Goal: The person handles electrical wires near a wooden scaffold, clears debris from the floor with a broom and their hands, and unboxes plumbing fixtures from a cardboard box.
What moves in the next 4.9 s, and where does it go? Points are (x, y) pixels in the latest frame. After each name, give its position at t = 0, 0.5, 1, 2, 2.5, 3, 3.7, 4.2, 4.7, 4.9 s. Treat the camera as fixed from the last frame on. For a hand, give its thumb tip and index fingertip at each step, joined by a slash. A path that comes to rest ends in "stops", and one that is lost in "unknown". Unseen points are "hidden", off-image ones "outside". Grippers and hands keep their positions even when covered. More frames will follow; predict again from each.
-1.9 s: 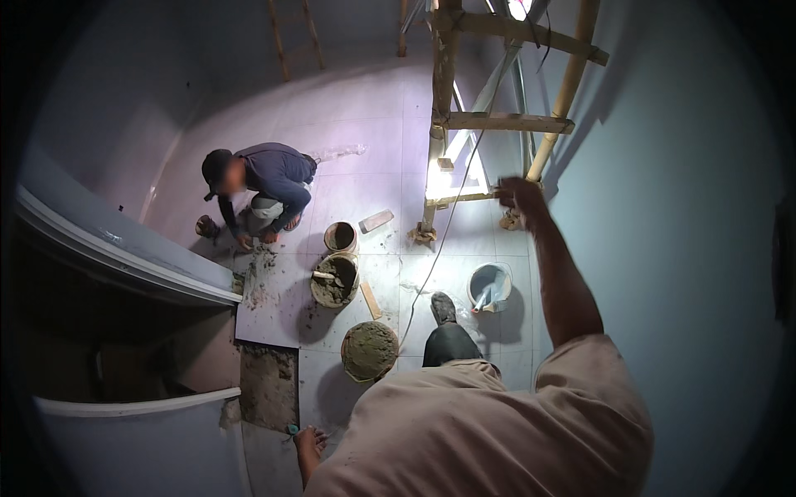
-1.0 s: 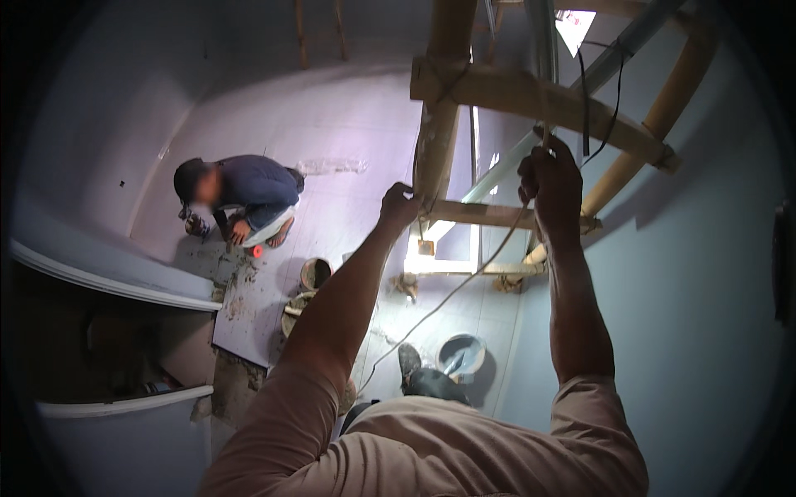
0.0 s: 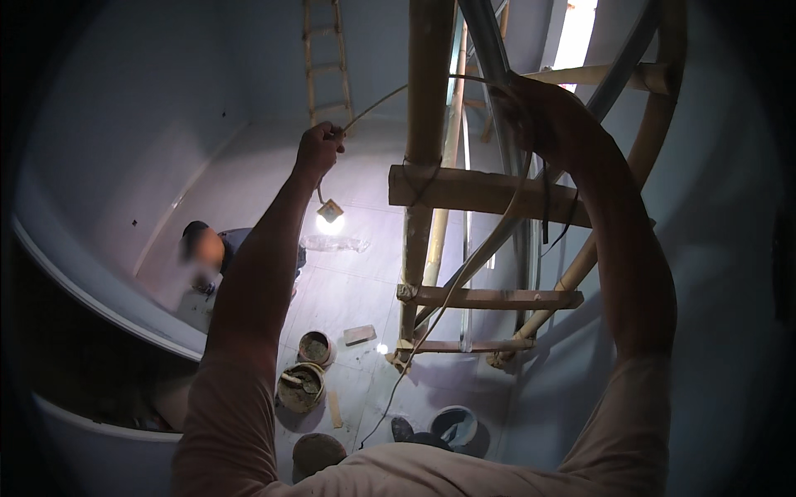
light bulb with socket and long cord: (330, 216) (380, 200) (470, 159) (319, 337) hidden hidden (90, 473) (100, 437) (95, 398) (93, 391)
left hand: (343, 133)/(343, 136) (408, 79)/(412, 82) (305, 210)/(307, 217) outside outside outside unknown
right hand: (509, 82)/(499, 91) (472, 70)/(471, 80) (534, 0)/(525, 5) (100, 265)/(103, 282) unknown

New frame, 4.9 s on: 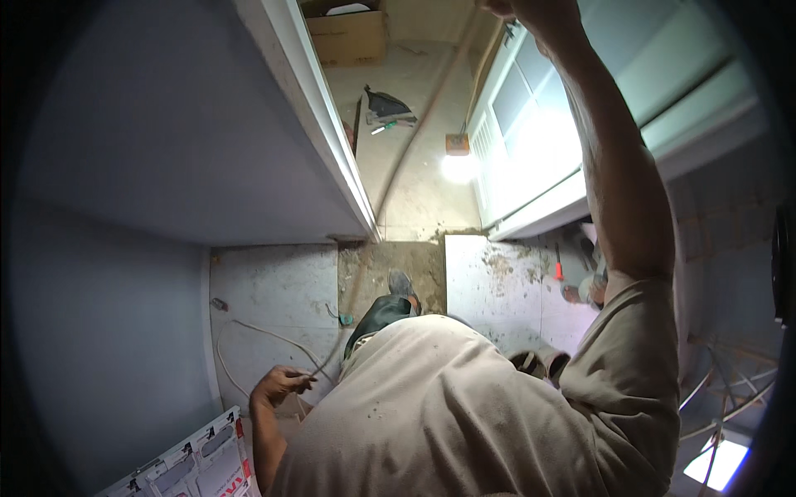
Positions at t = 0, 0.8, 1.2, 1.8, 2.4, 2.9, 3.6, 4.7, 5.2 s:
light bulb with socket and long cord: (456, 157) (426, 27) outside (325, 15) (301, 3) outside outside (237, 17) (217, 50)
left hand: (309, 377)/(313, 378) (405, 220)/(410, 217) (424, 132)/(423, 119) (384, 65)/(383, 72) (315, 47)/(303, 54) outside/(229, 7) outside (158, 41)/(154, 50) (176, 67)/(182, 74)
right hand: outside outside outside outside outside outside outside/(261, 4) (201, 33)/(200, 39) (210, 70)/(209, 75)

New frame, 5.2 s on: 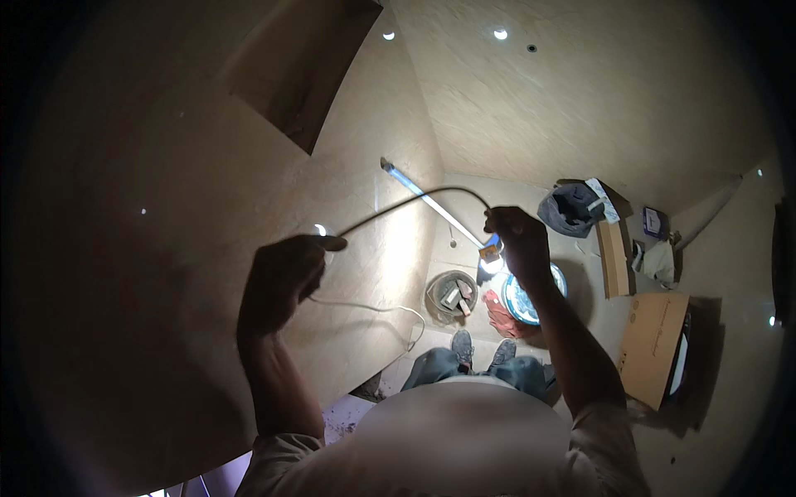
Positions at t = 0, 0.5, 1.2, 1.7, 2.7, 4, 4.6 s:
light bulb with socket and long cord: (491, 256) (490, 240) (536, 237) (618, 291) (626, 289) (547, 199) (538, 221)
left hand: (320, 246)/(337, 248) (398, 217)/(407, 216) (477, 215)/(483, 217) (597, 227)/(596, 225) (644, 218)/(644, 226) (521, 118)/(524, 123) (497, 141)/(499, 144)
right hand: (494, 221)/(489, 217) (478, 226)/(475, 222) (566, 394)/(564, 395) (552, 427)/(549, 428) (550, 455)/(547, 454) (571, 444)/(568, 443) (599, 413)/(596, 411)

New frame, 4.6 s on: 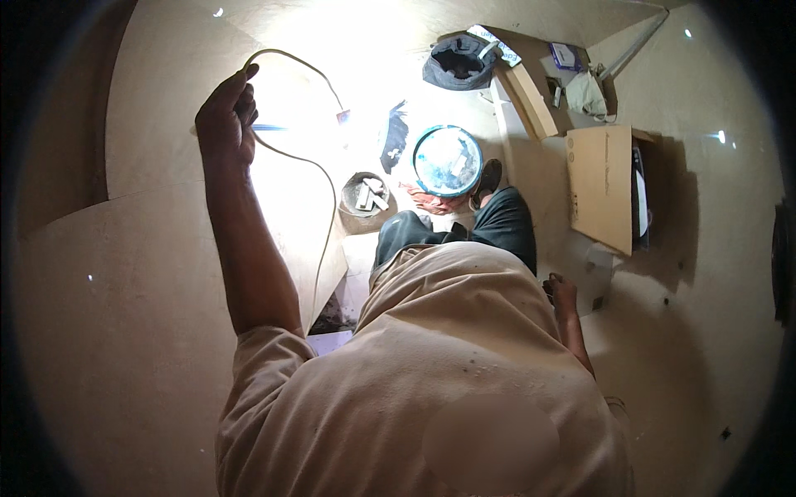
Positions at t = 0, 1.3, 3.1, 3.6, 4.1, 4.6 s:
light bulb with socket and long cord: (345, 121) (345, 62) (328, 119) (317, 65) (308, 40) outside
metal spoon: hidden (462, 75) outside outside outside outside
left hand: (241, 76)/(253, 73) (295, 126)/(298, 126) (361, 105)/(364, 109) (232, 170)/(233, 178) (247, 151)/(240, 152) (225, 39)/(234, 45)
right hand: (551, 275)/(550, 272) (470, 84)/(473, 89) outside outside outside outside

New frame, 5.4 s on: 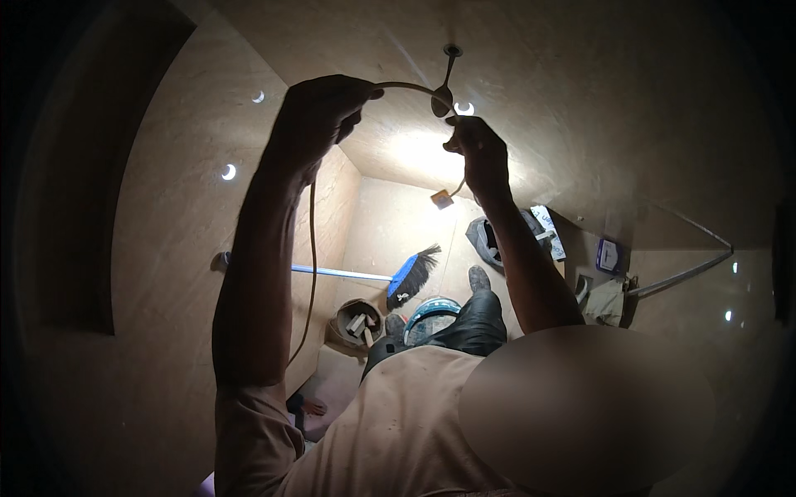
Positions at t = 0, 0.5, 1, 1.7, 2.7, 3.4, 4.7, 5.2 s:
light bulb with socket and long cord: (442, 199) (479, 180) (435, 155) (430, 200) (393, 190) (464, 176) (446, 153) (465, 177)
metal spoon: (444, 89) (444, 89) (438, 79) (443, 89) (383, 211) stops
left hand: (368, 90)/(378, 95) (409, 79)/(413, 83) (398, 108)/(405, 113) (395, 155)/(397, 160) (381, 150)/(386, 153) (408, 62)/(418, 59) (405, 69)/(407, 68) (355, 116)/(358, 113)
right hand: (461, 125)/(450, 124) (478, 101)/(473, 98) (443, 75)/(438, 77) (444, 83)/(446, 86) (485, 73)/(484, 72) (474, 105)/(471, 98) (459, 97)/(456, 90) (497, 100)/(488, 99)

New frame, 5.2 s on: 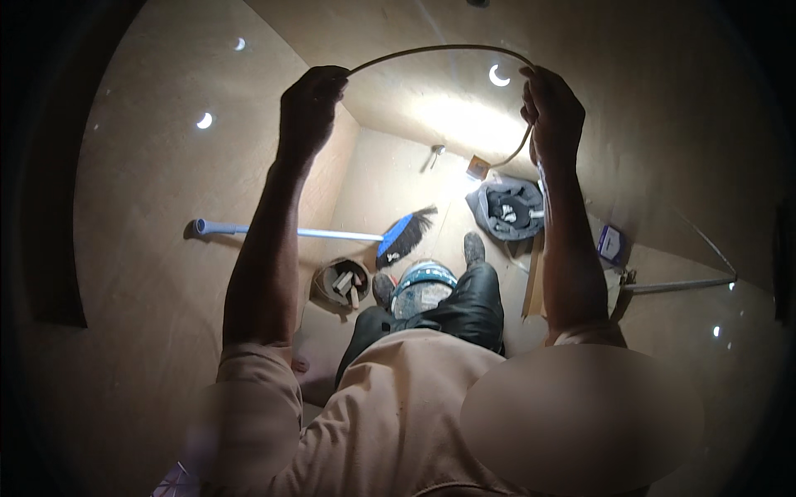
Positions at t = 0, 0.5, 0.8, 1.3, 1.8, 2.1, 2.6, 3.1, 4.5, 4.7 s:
light bulb with socket and long cord: (476, 170) (469, 214) (464, 238) (438, 291) (483, 236) (503, 216) (517, 223) (517, 233) (537, 243) (494, 242)
long narrow open cardboard box: (535, 280) (535, 280) (535, 280) (535, 280) (535, 280) (535, 280) (535, 280) (596, 256) (563, 259) (563, 259)
left hand: (340, 79)/(345, 73) (336, 184)/(328, 181) (338, 255)/(347, 235) (364, 243)/(373, 248) (415, 235)/(412, 251) (462, 211)/(449, 228) (487, 216)/(473, 211) (474, 243)/(459, 240) (521, 249)/(503, 246) (449, 277)/(438, 247)
right hand: (533, 79)/(522, 74) (452, 158)/(441, 137) (381, 249)/(372, 239) (422, 291)/(423, 281) (508, 313)/(506, 315) (523, 282)/(522, 282) (513, 239)/(526, 229) (532, 225)/(536, 225) (536, 234)/(534, 231) (500, 209)/(497, 211)

